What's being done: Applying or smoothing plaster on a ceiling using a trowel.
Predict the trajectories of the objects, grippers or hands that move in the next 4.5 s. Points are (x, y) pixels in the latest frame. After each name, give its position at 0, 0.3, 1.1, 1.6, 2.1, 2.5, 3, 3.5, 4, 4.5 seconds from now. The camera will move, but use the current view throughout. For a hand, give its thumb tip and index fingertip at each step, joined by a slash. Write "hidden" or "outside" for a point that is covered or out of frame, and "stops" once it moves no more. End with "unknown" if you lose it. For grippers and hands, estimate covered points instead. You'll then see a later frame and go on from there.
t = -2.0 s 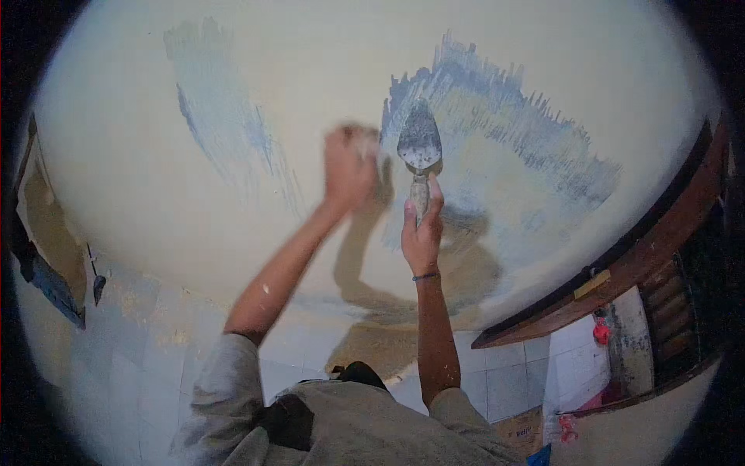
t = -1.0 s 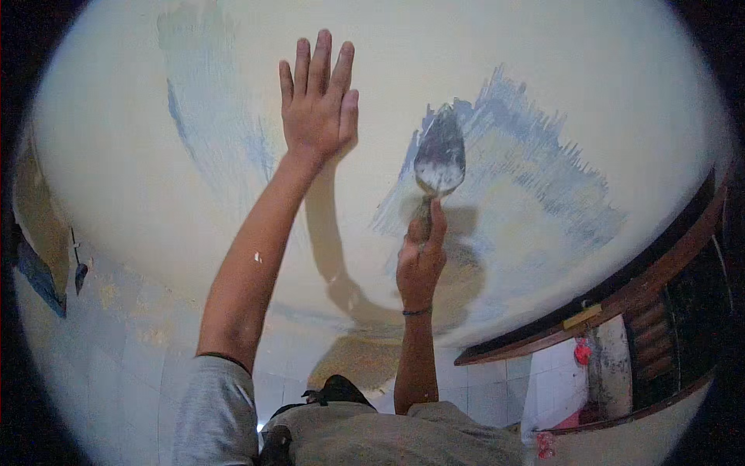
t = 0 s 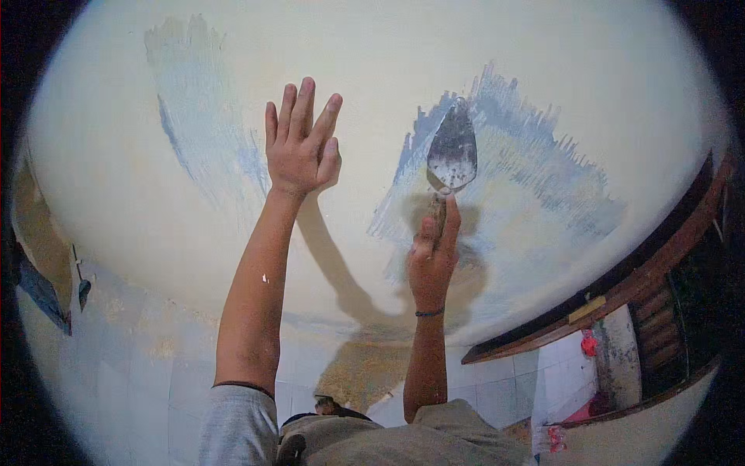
pointed metal trowel: (452, 165) (462, 153) (457, 156) (444, 167) (454, 130) (443, 159) (452, 145) (444, 161) (435, 165) (433, 172)
left hand: (331, 136)/(337, 96) (330, 135)/(336, 95) (332, 135)/(338, 95) (334, 134)/(338, 92) (333, 136)/(337, 96) (328, 134)/(337, 94) (357, 89)/(375, 51) (355, 92)/(372, 50) (355, 89)/(351, 40) (354, 89)/(350, 38)
right hand: (429, 225)/(446, 202) (438, 215)/(448, 203) (435, 212)/(450, 206) (432, 217)/(440, 214) (431, 193)/(440, 191) (427, 212)/(444, 202) (432, 201)/(445, 195) (419, 209)/(428, 213) (413, 215)/(425, 215) (406, 223)/(425, 210)

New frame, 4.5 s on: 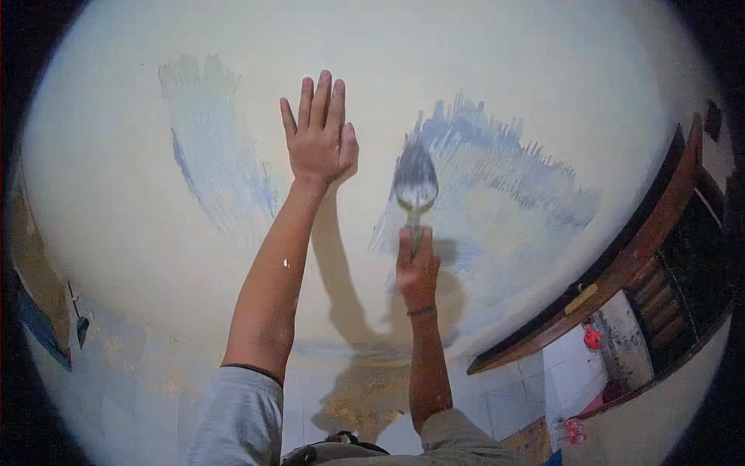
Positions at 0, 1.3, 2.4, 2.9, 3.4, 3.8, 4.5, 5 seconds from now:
pointed metal trowel: (416, 190) (377, 271) (367, 292) (385, 236) (378, 261) (382, 258) (381, 243) (392, 228)
right hand: (397, 237)/(412, 224) (364, 296)/(375, 289) (358, 313)/(367, 307) (372, 263)/(384, 256) (366, 281)/(379, 273) (370, 280)/(384, 269) (370, 270)/(388, 257) (376, 265)/(391, 258)

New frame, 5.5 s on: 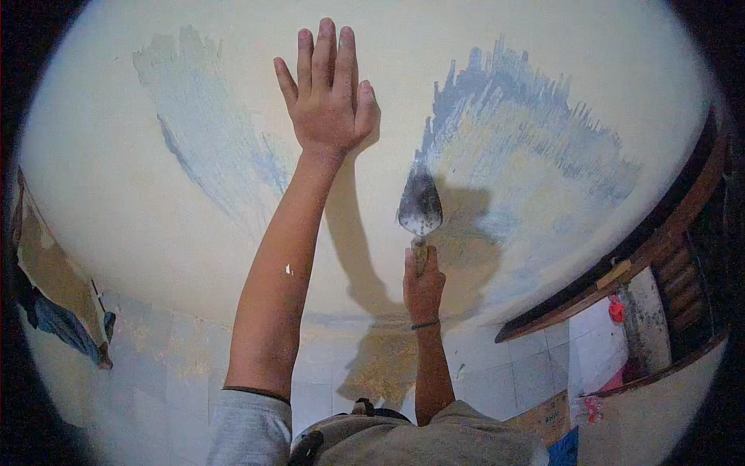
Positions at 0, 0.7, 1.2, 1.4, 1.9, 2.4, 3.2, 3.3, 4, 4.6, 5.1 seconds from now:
pointed metal trowel: (420, 213) (426, 174) (404, 177) (393, 193) (407, 236) (404, 221) (403, 218) (399, 244) (395, 261) (388, 255) (386, 239)
left hand: (366, 79)/(350, 29) (370, 117)/(355, 71) (410, 215)/(417, 216) (398, 223)/(407, 234) (411, 257)/(414, 261) (410, 249)/(411, 251) (408, 251)/(407, 255) (409, 266)/(410, 266) (401, 276)/(398, 273) (395, 274)/(392, 270) (391, 258)/(387, 251)
right hand: (410, 247)/(423, 240) (410, 226)/(429, 209) (413, 235)/(430, 218) (475, 186)/(502, 168) (504, 113)/(533, 99) stops

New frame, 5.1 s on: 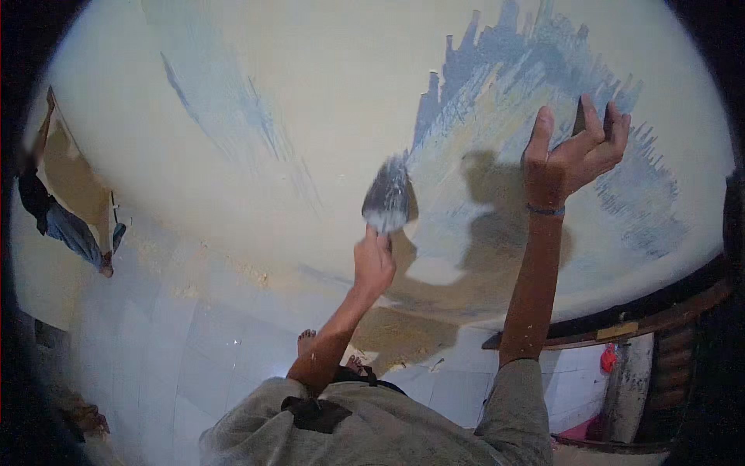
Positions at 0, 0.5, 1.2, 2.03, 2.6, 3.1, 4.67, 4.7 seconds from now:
pointed metal trowel: (385, 210) (387, 176) (397, 220) (394, 204) (399, 193) (429, 166) (506, 90) (507, 106)
left hand: (385, 231)/(384, 222) (389, 220)/(386, 210) (395, 246)/(397, 236) (392, 242)/(392, 233) (392, 221)/(395, 213) (421, 186)/(420, 175) (491, 144)/(479, 136) (491, 151)/(480, 142)
right hand: (543, 111)/(585, 98) (541, 112)/(585, 100) (543, 109)/(585, 97) (450, 170)/(464, 141) (447, 170)/(461, 144) (445, 171)/(460, 144) (427, 185)/(472, 142) unknown

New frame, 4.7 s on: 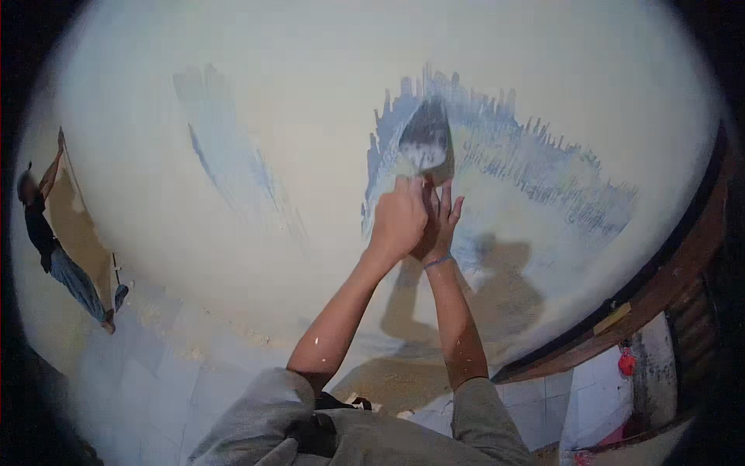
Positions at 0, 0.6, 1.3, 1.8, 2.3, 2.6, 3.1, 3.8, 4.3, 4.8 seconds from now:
pointed metal trowel: (424, 146) (423, 120) (427, 144) (433, 120) (426, 126) (425, 127) (422, 135) (419, 137) (419, 116) (415, 116)
left hand: (418, 181)/(412, 177) (414, 160)/(421, 184) (416, 171)/(416, 183) (419, 165)/(416, 169) (417, 164)/(413, 176) (418, 162)/(416, 173) (417, 173)/(414, 182) (413, 167)/(414, 181) stops

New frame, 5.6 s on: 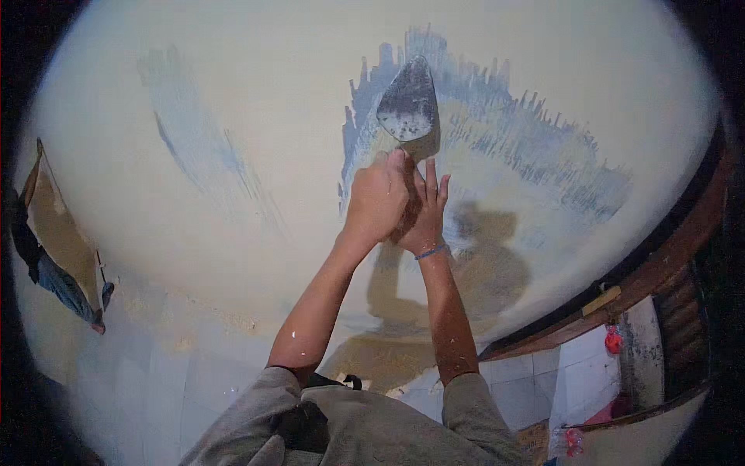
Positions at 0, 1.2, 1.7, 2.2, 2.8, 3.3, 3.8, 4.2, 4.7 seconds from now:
pointed metal trowel: (407, 114) (443, 148) (498, 184) (484, 128) (495, 131) (500, 128) (486, 138) (482, 143) (482, 152)
left hand: (402, 156)/(402, 150) (432, 165)/(421, 135) (388, 83)/(402, 49) (406, 109)/(406, 69) unknown
right hand: (375, 213)/(400, 164) (435, 223)/(437, 215) (461, 233)/(481, 210) (455, 201)/(473, 172) (465, 202)/(477, 182) (477, 200)/(487, 176) (469, 202)/(486, 175) (462, 208)/(478, 180) (462, 212)/(479, 183)

